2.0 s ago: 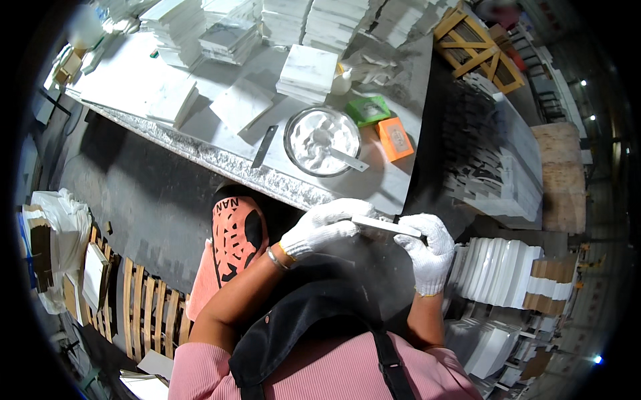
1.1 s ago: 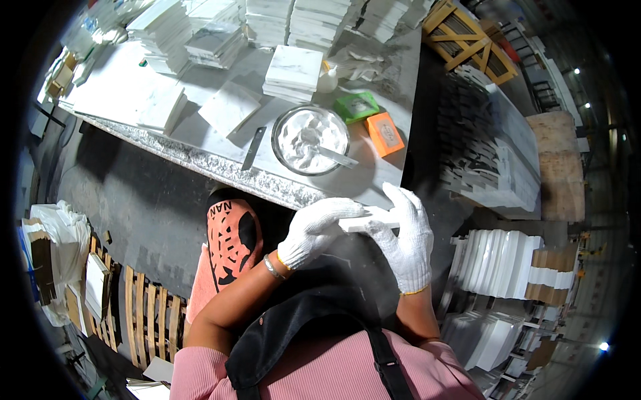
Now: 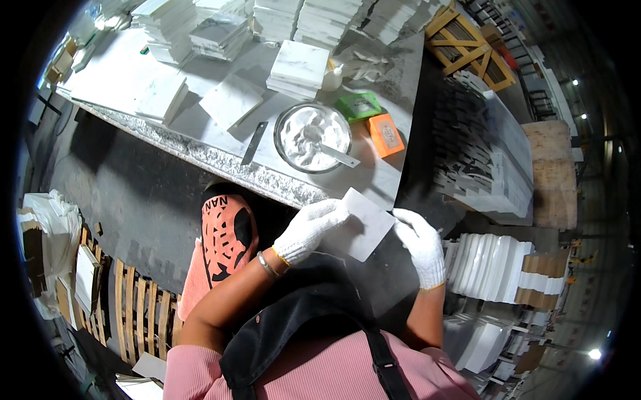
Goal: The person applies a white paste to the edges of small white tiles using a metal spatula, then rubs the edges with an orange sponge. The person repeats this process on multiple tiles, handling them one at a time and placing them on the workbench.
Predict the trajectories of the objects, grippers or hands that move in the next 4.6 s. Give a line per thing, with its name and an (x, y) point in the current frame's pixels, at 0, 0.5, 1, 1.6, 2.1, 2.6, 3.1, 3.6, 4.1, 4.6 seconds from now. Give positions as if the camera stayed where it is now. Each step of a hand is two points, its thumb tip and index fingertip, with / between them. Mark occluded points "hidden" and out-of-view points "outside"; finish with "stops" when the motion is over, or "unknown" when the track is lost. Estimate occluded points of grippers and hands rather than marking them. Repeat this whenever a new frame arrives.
white square marble tile: (360, 225) (363, 240) (347, 217) (304, 190) (275, 174) (292, 172) (298, 198) (298, 175) (292, 172) (300, 164)
left hand: (345, 212)/(352, 211) (345, 211)/(357, 217) (334, 218)/(341, 204) (292, 187)/(296, 175) (257, 173)/(263, 165) (275, 188)/(283, 176) (286, 196)/(297, 174) (281, 176)/(292, 163) (277, 172)/(287, 161) (283, 162)/(292, 153)
right hand: (399, 226)/(398, 214) (382, 237)/(376, 216) (376, 200)/(365, 210) (348, 226)/(344, 202) (323, 191)/(302, 169) (310, 191)/(311, 184) (324, 189)/(318, 185) (341, 168)/(345, 153) (353, 151)/(348, 141) (353, 146)/(347, 139)

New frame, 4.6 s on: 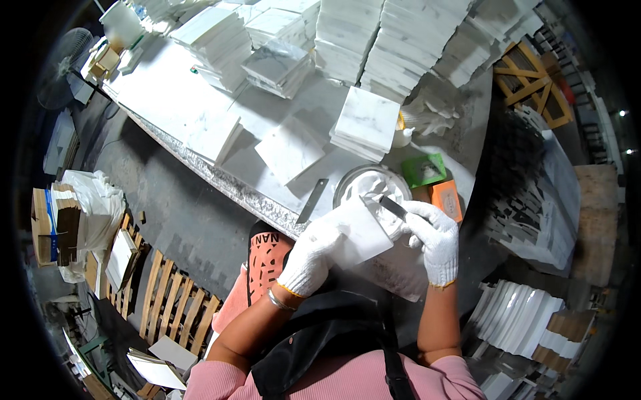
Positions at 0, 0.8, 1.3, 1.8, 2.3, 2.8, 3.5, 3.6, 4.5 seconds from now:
white square marble tile: (356, 232) (359, 231) (360, 230) (375, 216) (392, 213) (378, 223) (380, 227) (384, 225) (387, 217)
flat metal spatula: (397, 210) (394, 217) (399, 214) (425, 226) (402, 224) (403, 203) (403, 200) (413, 204) (407, 221)
left hand: (340, 232)/(349, 216) (344, 232)/(355, 220) (343, 233)/(351, 219) (354, 220)/(361, 205) (365, 228)/(368, 204) (350, 231)/(357, 209) (355, 238)/(356, 214) (359, 236)/(360, 209) (353, 225)/(367, 205)
right hand: (411, 218)/(406, 206) (408, 229)/(406, 214) (411, 231)/(415, 212) (422, 239)/(427, 224) (417, 235)/(418, 220) (420, 211)/(418, 199) (420, 209)/(415, 200) (431, 211)/(427, 201) (426, 230)/(424, 215)

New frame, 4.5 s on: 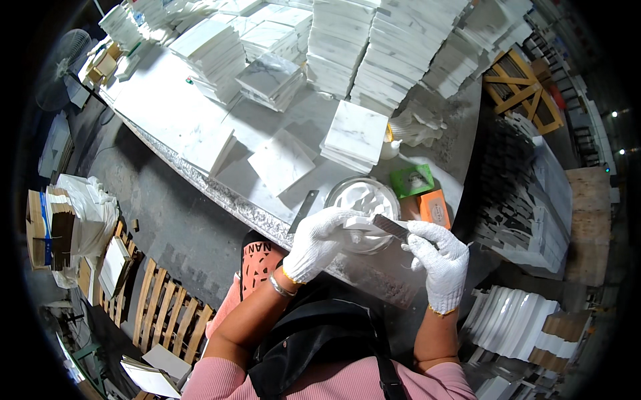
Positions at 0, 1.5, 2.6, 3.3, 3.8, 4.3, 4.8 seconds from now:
white square marble tile: (376, 227) (380, 223) (370, 220) (350, 212) (370, 220) (377, 221) (377, 223)
flat metal spatula: (395, 230) (380, 233) (396, 234) (386, 224) (386, 243) stops
small white squeeze bottle: (390, 150) (390, 150) (390, 150) (390, 150) (400, 149) (427, 221) (402, 244)
left hand: (343, 235)/(356, 215) (343, 234)/(356, 213) (337, 235)/(349, 212) (333, 229)/(332, 207) (340, 229)/(347, 211) (350, 232)/(357, 212) (352, 235)/(357, 215)
right hand: (413, 239)/(411, 224) (394, 258)/(396, 235) (410, 255)/(415, 236) (389, 234)/(393, 219) (396, 161)/(398, 146) (430, 236)/(432, 209) (413, 259)/(413, 230)

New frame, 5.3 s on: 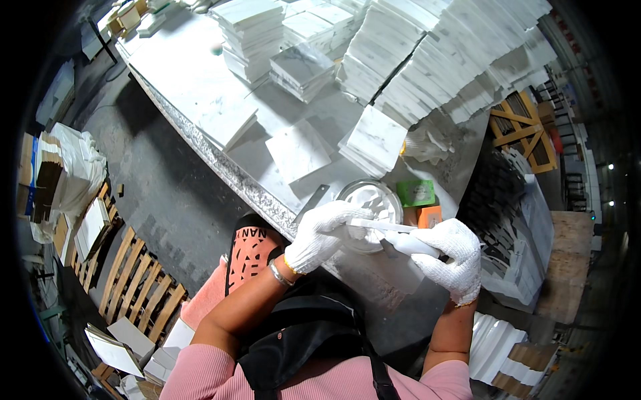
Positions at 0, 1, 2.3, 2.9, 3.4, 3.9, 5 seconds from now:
small white squeeze bottle: (414, 243) (410, 242) hidden (411, 240) (424, 191) (406, 169) (411, 171)
left hand: (356, 234)/(366, 214) (351, 227)/(365, 213) (357, 226)/(367, 213) (356, 226)/(367, 213) (348, 232)/(359, 215) (344, 234)/(354, 218) (344, 229)/(352, 216)

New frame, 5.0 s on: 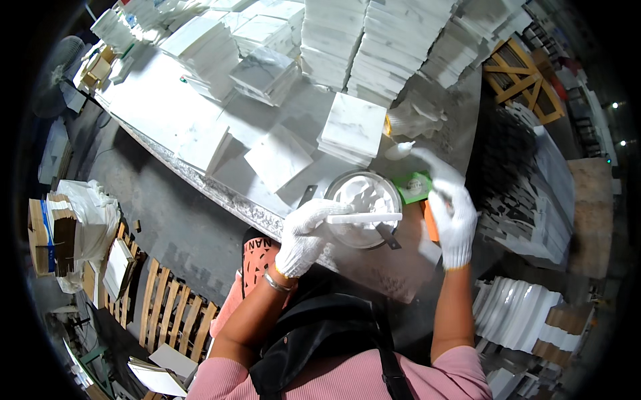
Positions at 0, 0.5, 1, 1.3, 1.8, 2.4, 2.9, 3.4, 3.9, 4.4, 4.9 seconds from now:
white square marble tile: (365, 218) (360, 206) (362, 204) (371, 206) (378, 207) (380, 209) (383, 214) (383, 215) (371, 219) (365, 229) (364, 233)
flat metal spatula: (388, 236) (394, 225) (396, 229) (411, 232) (394, 224) (401, 220) (388, 218) (393, 218) (432, 211) (414, 227) (409, 224)
left hand: (339, 226)/(345, 212) (336, 220)/(338, 200) (337, 221)/(339, 198) (345, 223)/(349, 201) (358, 219)/(358, 201) (353, 223)/(362, 205) (355, 227)/(362, 209) (355, 225)/(363, 209) (358, 227)/(358, 207) (351, 226)/(353, 209) (352, 228)/(349, 214)
right hand: (428, 202)/(435, 181) (405, 231)/(403, 218) (413, 237)/(411, 227) (429, 245)/(428, 230) (415, 240)/(415, 226) (423, 241)/(423, 226) (407, 239)/(409, 225) (410, 239)/(411, 224) (444, 233)/(447, 219) (408, 226)/(406, 214) (399, 227)/(397, 208)

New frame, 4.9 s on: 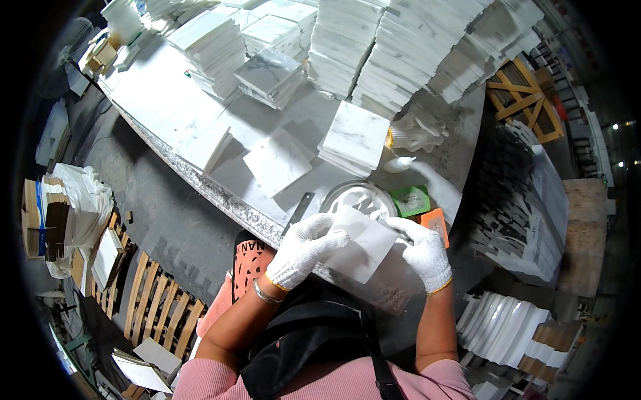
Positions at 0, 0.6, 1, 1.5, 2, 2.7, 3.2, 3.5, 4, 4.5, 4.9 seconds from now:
white square marble tile: (358, 244) (348, 250) stops
flat metal spatula: (403, 237) (389, 216) (381, 218) (379, 212) (381, 223) (374, 223) (371, 228) (379, 233) (386, 223) (391, 228) (391, 228)
small white squeeze bottle: (400, 164) (400, 164) (400, 164) (400, 164) (400, 164) (400, 164) (400, 164) (400, 164) (400, 164) (403, 164) (419, 203)
right hand: (393, 239)/(392, 221) (401, 225)/(399, 213) (392, 224)/(389, 213) (392, 223)/(390, 211) (392, 232)/(389, 218) (388, 236)/(387, 221) (390, 234)/(384, 223) (398, 239)/(393, 226) (397, 229)/(394, 217) (403, 174)/(411, 152) (412, 217)/(414, 195)

